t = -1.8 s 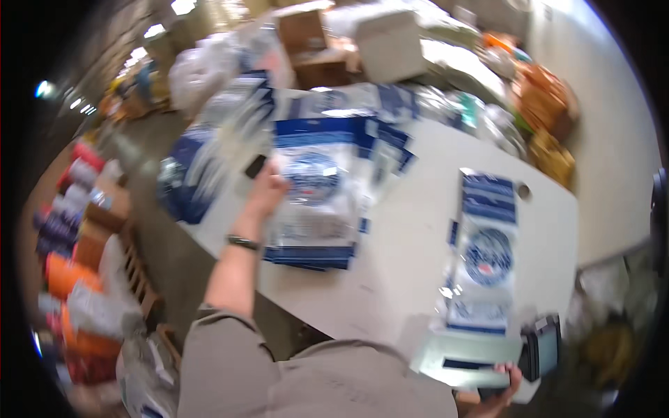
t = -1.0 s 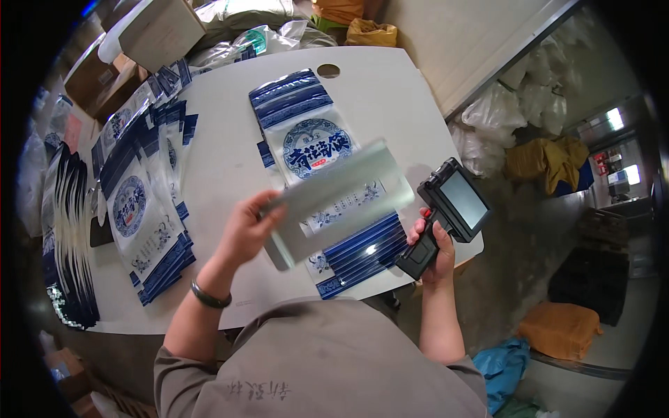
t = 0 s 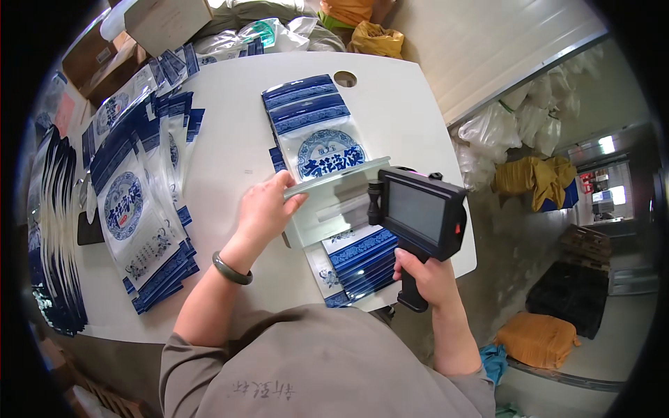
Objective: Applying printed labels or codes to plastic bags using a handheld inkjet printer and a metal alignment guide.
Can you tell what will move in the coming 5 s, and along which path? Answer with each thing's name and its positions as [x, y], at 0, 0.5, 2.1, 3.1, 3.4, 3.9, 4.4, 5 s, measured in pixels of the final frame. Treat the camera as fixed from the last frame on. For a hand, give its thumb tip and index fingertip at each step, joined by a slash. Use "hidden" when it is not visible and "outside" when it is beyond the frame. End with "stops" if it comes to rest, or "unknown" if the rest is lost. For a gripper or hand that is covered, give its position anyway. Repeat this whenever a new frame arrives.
black handheld inkjet printer: [418, 222] [419, 205] [463, 195] [466, 225] [463, 218] [458, 220] [463, 225] [457, 222]
slotted metal alignment guide: [338, 203] [333, 197] [339, 205] [400, 262] [395, 262] [382, 268] [380, 254] [350, 209]
blue and white plastic bag: [333, 164] [333, 164] [333, 164] [276, 173] [136, 215] [130, 221] stops
left hand: [301, 196]/[290, 190] [299, 192]/[287, 187] [297, 190]/[290, 191] [228, 155]/[211, 133] [104, 218]/[90, 207] [344, 260]/[342, 248] [330, 247]/[339, 230] [304, 214]/[295, 219]
right hand: [400, 252]/[399, 244] [399, 236]/[396, 226] [441, 205]/[435, 205] [446, 245]/[435, 229] [446, 243]/[434, 227] [445, 246]/[434, 227] [461, 240]/[444, 223] [455, 237]/[437, 221]

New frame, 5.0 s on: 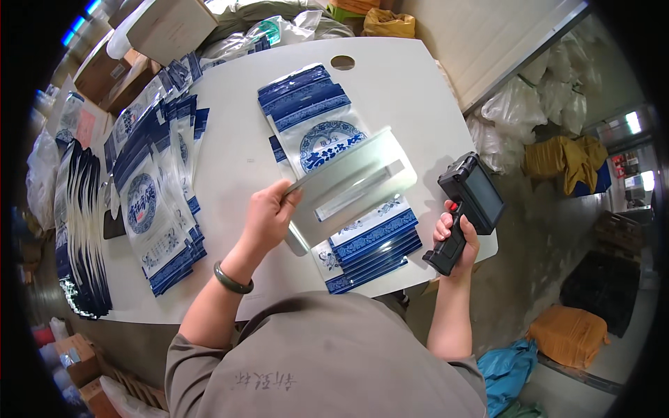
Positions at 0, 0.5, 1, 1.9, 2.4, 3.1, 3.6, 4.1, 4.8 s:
black handheld inkjet printer: [468, 203] [467, 202] [467, 198] [363, 188] [434, 149] [465, 196] [463, 194] [471, 195] [464, 199]
slotted metal alignment guide: [350, 191] [346, 182] [343, 180] [318, 197] [342, 179] [376, 236] [378, 233] [391, 231] [359, 196]
blue and white plastic bag: [333, 155] [333, 155] [333, 155] [333, 155] [333, 155] [338, 155] [321, 154] [154, 198] [145, 213]
left hand: [303, 199]/[296, 203] [301, 176]/[293, 182] [300, 179]/[289, 184] [305, 180]/[297, 187] [300, 176]/[293, 185] [300, 148]/[281, 159] [285, 137]/[271, 120] [124, 191]/[122, 170] [312, 180]/[314, 175]
right hand: [466, 218]/[447, 202] [465, 218]/[447, 204] [464, 220]/[446, 205] [364, 231]/[365, 221] [424, 181]/[428, 184] [439, 231]/[434, 217] [441, 230]/[436, 221] [452, 226]/[445, 226] [446, 222]/[440, 203]

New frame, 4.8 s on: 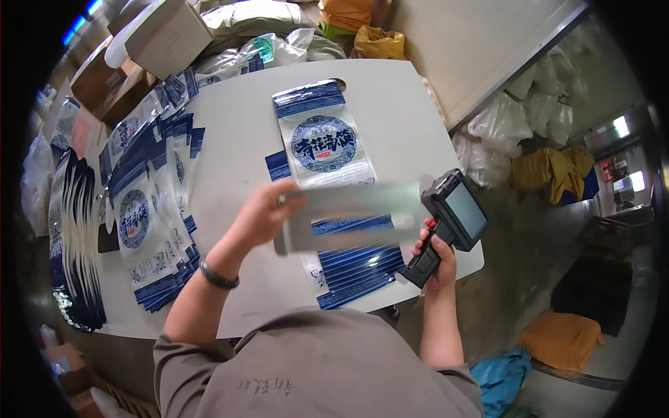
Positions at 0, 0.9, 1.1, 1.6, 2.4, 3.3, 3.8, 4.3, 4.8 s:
black handheld inkjet printer: [451, 217] [451, 218] [450, 217] [406, 206] [352, 209] [367, 202] [369, 199] [395, 189] [468, 219]
slotted metal alignment guide: [350, 217] [334, 204] [335, 204] [327, 202] [307, 218] [317, 211] [318, 212] [327, 205] [361, 235]
left hand: [305, 202]/[307, 198] [293, 199]/[286, 201] [293, 198]/[279, 196] [294, 198]/[280, 194] [299, 197]/[287, 193] [303, 196]/[290, 194] [305, 198]/[291, 194] [301, 196]/[287, 193] [310, 218]/[303, 220]
right hand: [434, 240]/[428, 222] [440, 238]/[431, 220] [440, 238]/[430, 221] [395, 244]/[390, 232] [351, 250]/[353, 242] [361, 244]/[363, 233] [360, 242]/[362, 226] [389, 226]/[393, 225] [454, 236]/[438, 224]

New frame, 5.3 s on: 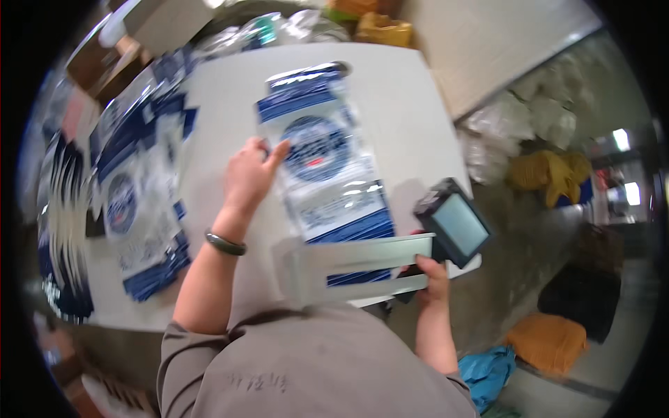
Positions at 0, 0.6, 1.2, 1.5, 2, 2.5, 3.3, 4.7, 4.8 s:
black handheld inkjet printer: [450, 227] [438, 224] [421, 202] [426, 213] [372, 169] [396, 205] [394, 204] [391, 174] [419, 175]
slotted metal alignment guide: [364, 269] [358, 275] [350, 257] [351, 262] [242, 174] [308, 196] [313, 193] stops
blue and white plastic bag: [322, 165] [198, 163] [128, 229] stops
blue and white plastic bag: hidden [305, 136] [305, 136] [305, 136] [303, 143] [305, 162] stops
left hand: [280, 159]/[255, 165] [144, 165]/[122, 145] [148, 199]/[144, 192] [300, 254]/[306, 248] [205, 194]/[210, 193] [272, 200]/[272, 201] [281, 196]/[260, 189] [282, 193]/[268, 185] [277, 190]/[265, 185]
right hand: [409, 261]/[406, 236] [413, 255]/[404, 233] [403, 236]/[394, 214] [411, 238]/[398, 222] [355, 189]/[340, 173] [373, 228]/[363, 201] [366, 230]/[357, 207] [382, 203]/[386, 206] [401, 195]/[402, 200]

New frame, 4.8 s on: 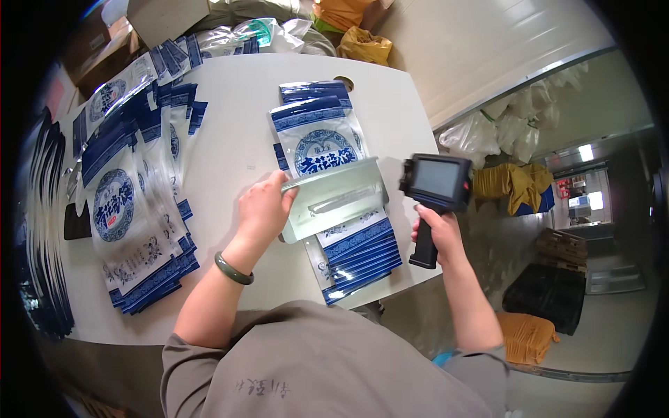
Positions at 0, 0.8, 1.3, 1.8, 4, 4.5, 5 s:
black handheld inkjet printer: [435, 191] [438, 227] [441, 227] [438, 226] [402, 203] [357, 194] [415, 187]
slotted metal alignment guide: [333, 200] [371, 255] [379, 257] [368, 263] [325, 193] [309, 197] [336, 188]
blue and white plastic bag: [328, 163] [330, 174] [184, 168] [128, 204] [129, 192] stops
left hand: [296, 191]/[283, 185] [300, 158]/[278, 161] [143, 149]/[142, 152] [122, 162]/[111, 152] [297, 184]/[281, 173] [302, 185]/[287, 170] [302, 181]/[288, 170]
right hand: [418, 209]/[416, 213] [420, 251]/[410, 247] [429, 252]/[419, 252] [424, 253]/[414, 253] [386, 232]/[381, 225] [352, 234]/[354, 230] [402, 212]/[402, 218]

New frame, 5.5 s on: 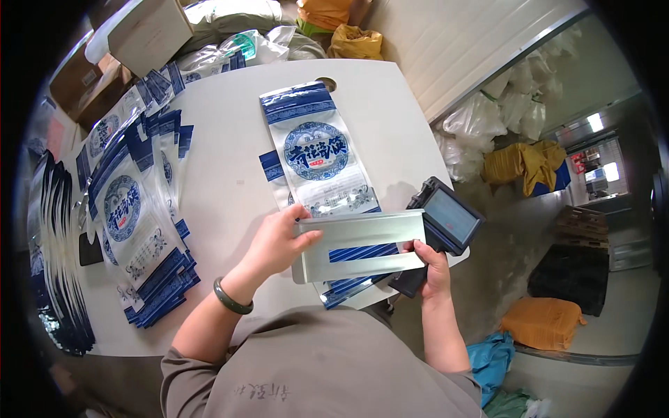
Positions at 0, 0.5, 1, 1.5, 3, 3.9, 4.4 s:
black handheld inkjet printer: [442, 223] [448, 222] [452, 219] [454, 220] [449, 227] [419, 215] [363, 203]
slotted metal alignment guide: [362, 247] [376, 263] [387, 255] [392, 255] [347, 210] [335, 199] [315, 211]
blue and white plastic bag: [322, 165] [327, 175] [318, 171] [130, 223] [125, 228] stops
left hand: [316, 232]/[303, 221] [310, 205]/[288, 214] [293, 166]/[283, 165] [107, 235]/[99, 226] [303, 208]/[301, 201] [299, 196]/[287, 188] [306, 198]/[295, 186]
right hand: [419, 242]/[413, 233] [430, 250]/[422, 247] [437, 242]/[428, 248] [444, 244]/[435, 249] [446, 237]/[426, 230] [403, 242]/[399, 236] [357, 245]/[359, 241]

